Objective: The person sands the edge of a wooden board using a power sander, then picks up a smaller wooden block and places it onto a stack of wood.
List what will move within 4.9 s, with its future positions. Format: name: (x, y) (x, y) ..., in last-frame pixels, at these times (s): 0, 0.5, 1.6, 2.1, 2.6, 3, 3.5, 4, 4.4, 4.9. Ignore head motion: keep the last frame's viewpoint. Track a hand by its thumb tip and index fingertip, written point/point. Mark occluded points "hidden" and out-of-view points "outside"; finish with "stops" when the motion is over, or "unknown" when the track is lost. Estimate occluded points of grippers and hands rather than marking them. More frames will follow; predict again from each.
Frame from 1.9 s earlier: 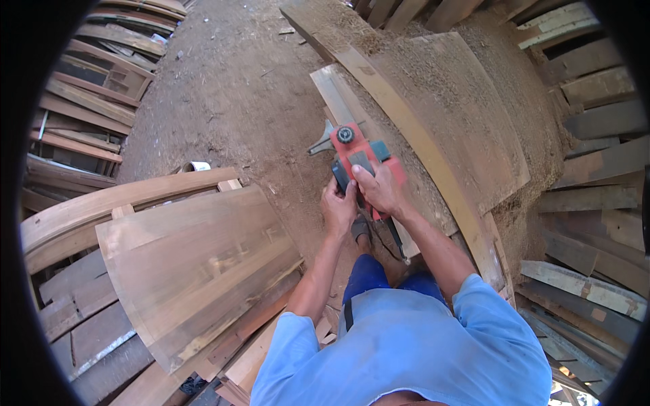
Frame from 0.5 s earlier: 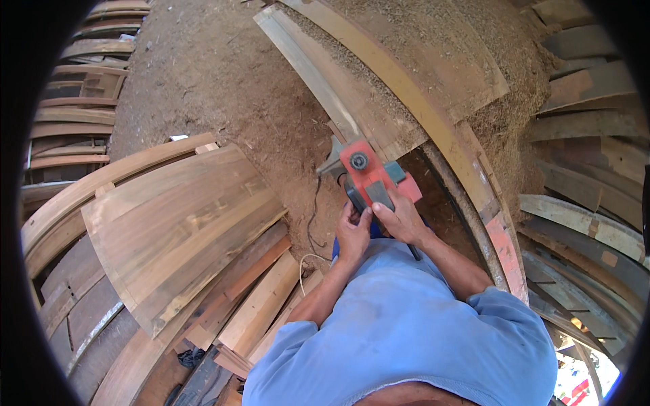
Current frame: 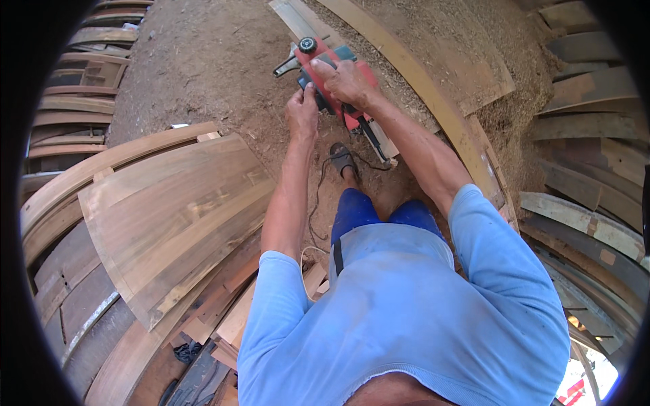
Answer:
red electric hand planer (sander): (333, 77) (379, 162) (287, 25) (303, 41) (276, 9) (318, 64) (277, 13) (320, 66) (380, 163) (343, 99)
left hand: (310, 86)/(315, 87) (375, 187)/(367, 174) (282, 44)/(279, 46) (300, 64)/(294, 61) (269, 23)/(268, 25) (317, 92)/(308, 86) (271, 27)/(271, 31) (314, 87)/(310, 82) (373, 186)/(364, 173) (340, 124)/(331, 117)
right hand: (311, 74)/(323, 75) (382, 179)/(383, 178) (274, 15)/(283, 29) (292, 39)/(302, 50) (263, 7)/(265, 6) (310, 65)/(320, 79) (263, 9)/(257, 7) (307, 58)/(318, 74) (380, 180)/(384, 179) (337, 107)/(351, 117)

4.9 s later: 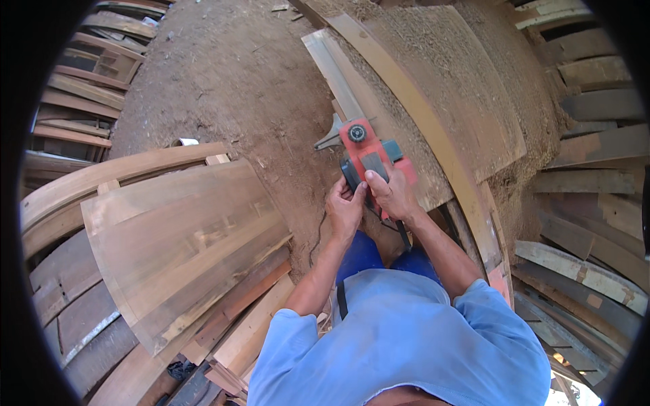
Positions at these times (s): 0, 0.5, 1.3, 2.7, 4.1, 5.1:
red electric hand planer (sander): (371, 160) (324, 72) (320, 180) (372, 240) (369, 149) (309, 69)
left hand: (363, 184)/(355, 174) (321, 92)/(313, 91) (328, 77)/(327, 82) (334, 229)/(336, 226) (365, 176)/(350, 165) (277, 77)/(266, 76)
right hand: (367, 173)/(376, 179) (315, 62)/(325, 79) (298, 189)/(307, 179) (364, 245)/(371, 243) (365, 159)/(370, 168) (298, 79)/(311, 84)

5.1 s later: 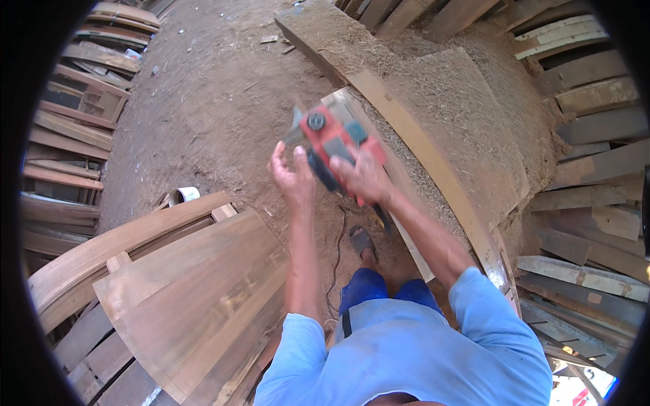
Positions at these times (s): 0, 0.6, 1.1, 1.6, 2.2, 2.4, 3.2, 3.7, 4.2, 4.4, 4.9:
red electric hand planer (sander): (338, 147) (380, 266) (417, 297) (424, 314) (425, 302) (430, 296) (440, 308) (418, 318) (392, 315) (391, 315) (397, 320)
left hand: (298, 151)/(282, 146) (375, 174)/(375, 174) (408, 233)/(407, 235) (412, 281)/(409, 283) (402, 231)/(397, 229) (403, 226)/(400, 227) (398, 232)/(390, 245) (459, 238)/(472, 205) (463, 216)/(479, 185) (466, 213)/(482, 179) (468, 219)/(484, 185)
right hand: (332, 164)/(339, 161) (369, 281)/(377, 273) (411, 302)/(415, 291) (424, 309)/(419, 313) (423, 298)/(422, 304) (427, 293)/(429, 290) (442, 301)/(438, 305) (426, 319)/(420, 319) (394, 313)/(390, 309) (394, 312)/(395, 308) (401, 317)/(398, 313)

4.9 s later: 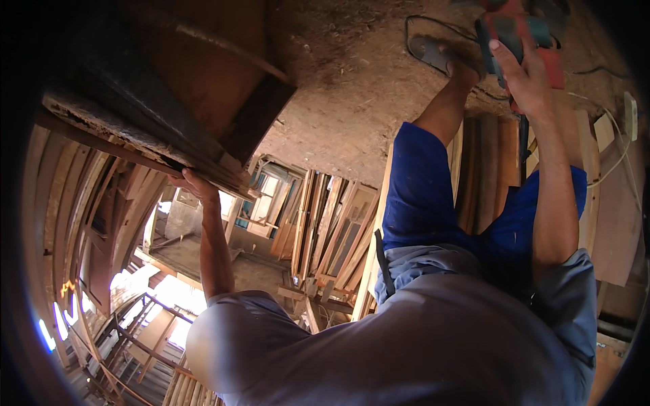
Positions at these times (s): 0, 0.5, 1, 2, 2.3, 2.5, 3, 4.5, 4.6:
red electric hand planer (sander): (515, 43) (509, 32) (501, 23) (422, 46) (353, 138) (318, 178) (292, 205) (257, 189) (257, 189)
left hand: (187, 167)/(169, 168) (188, 170)/(171, 171) (189, 169)/(172, 172) (199, 148)/(175, 157) (193, 153)/(179, 156) (232, 192)/(217, 193) (333, 213)/(339, 193) (275, 186)/(282, 177) (275, 186)/(282, 177)
right hand: (493, 41)/(502, 22) (490, 32)/(497, 16) (484, 24)/(494, 11) (407, 66)/(418, 23) (355, 163)/(355, 125) (319, 203)/(336, 166) (283, 246)/(294, 214) (257, 220)/(260, 194) (256, 221)/(260, 194)

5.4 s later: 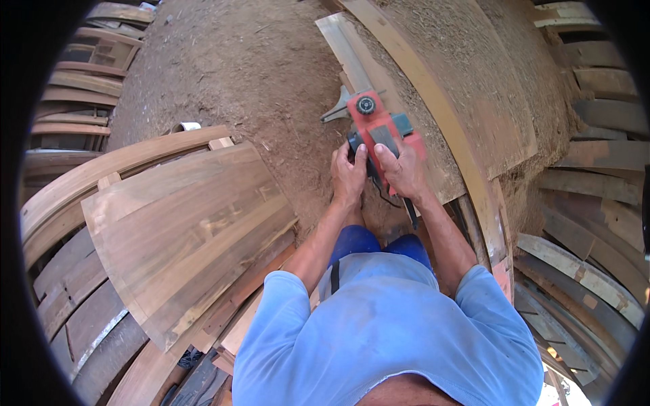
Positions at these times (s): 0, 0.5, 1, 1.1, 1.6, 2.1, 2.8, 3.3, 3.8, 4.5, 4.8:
red electric hand planer (sander): (379, 132) (362, 96) (349, 71) (345, 68) (331, 49) (310, 15) (352, 174) (431, 243) (435, 257) (431, 251) (429, 248)
left hand: (364, 148)/(356, 141) (355, 124)/(344, 120) (345, 103)/(334, 101) (343, 98)/(332, 97) (333, 77)/(323, 80) (295, 27)/(298, 39) (316, 162)/(304, 160) (363, 121)/(360, 122) (352, 113)/(344, 116) (356, 106)/(355, 104) (355, 109)/(349, 112)
right hand: (376, 147)/(380, 148) (361, 115)/(372, 125) (349, 88)/(360, 100) (345, 82)/(359, 97) (335, 59)/(345, 75) (292, 20)/(295, 21) (332, 192)/(340, 190) (408, 242)/(416, 233) (426, 247)/(435, 245) (404, 246)/(408, 247) (404, 252)/(407, 252)

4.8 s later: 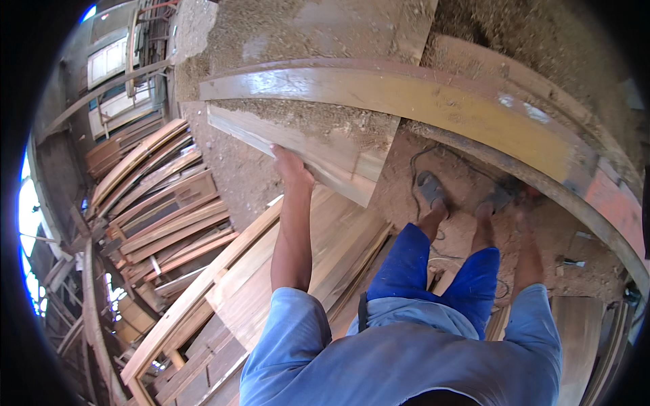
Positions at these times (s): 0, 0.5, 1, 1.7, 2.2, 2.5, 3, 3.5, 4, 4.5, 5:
small grooved wooden block: hidden hidden (362, 382) (362, 382) (362, 382) (364, 371) (356, 377) (306, 368) (292, 314) (322, 211) (278, 167)
left hand: (270, 146)/(287, 142) (370, 154)/(376, 157) (356, 214)/(361, 215) (440, 273)/(445, 273) (372, 360)/(367, 369) (382, 367)/(375, 367) (368, 375)/(366, 374) (307, 345)/(298, 332) (292, 283)/(300, 265) (335, 187)/(339, 176) (293, 151)/(299, 147)
right hand: (514, 201)/(519, 199) (505, 224)/(504, 220) (464, 169)/(469, 168) (488, 158)/(493, 162) (384, 209)/(390, 205) (371, 231)/(379, 226) (365, 222)/(372, 217) (339, 337)/(353, 329) (323, 311)/(322, 282) (313, 54)/(321, 25) (320, 51)/(327, 27)

